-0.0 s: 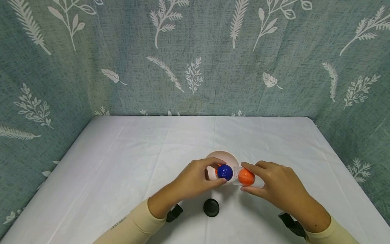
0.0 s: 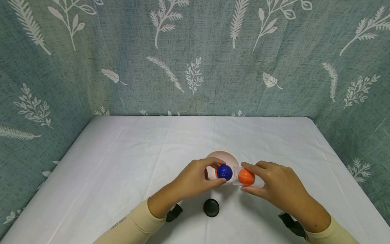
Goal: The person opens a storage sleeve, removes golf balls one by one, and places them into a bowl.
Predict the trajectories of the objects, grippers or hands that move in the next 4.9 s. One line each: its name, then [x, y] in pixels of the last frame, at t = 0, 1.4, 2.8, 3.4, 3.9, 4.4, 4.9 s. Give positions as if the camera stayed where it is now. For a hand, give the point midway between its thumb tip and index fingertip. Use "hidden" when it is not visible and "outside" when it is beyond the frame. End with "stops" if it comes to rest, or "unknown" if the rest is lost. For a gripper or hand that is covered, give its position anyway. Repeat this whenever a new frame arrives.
orange golf ball: [246, 177] [246, 177] [243, 180] [243, 181] [243, 182] [240, 181] [238, 180]
left hand: [220, 173] [214, 177] [226, 180] stops

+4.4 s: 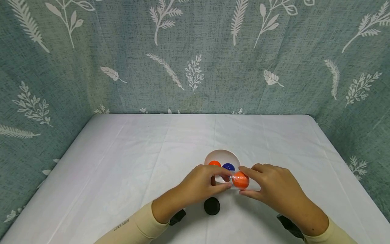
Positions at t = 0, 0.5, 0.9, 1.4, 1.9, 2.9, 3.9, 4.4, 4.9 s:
orange golf ball: [241, 180] [239, 179] [236, 178] [233, 177] [232, 177] [226, 172] [221, 176] stops
left hand: [227, 181] [227, 180] [227, 179] [227, 178] [227, 178] [221, 173] [217, 178] [217, 175] [216, 174]
right hand: [234, 183] [235, 181] [236, 180] [236, 180] [236, 179] [239, 176] [238, 175] stops

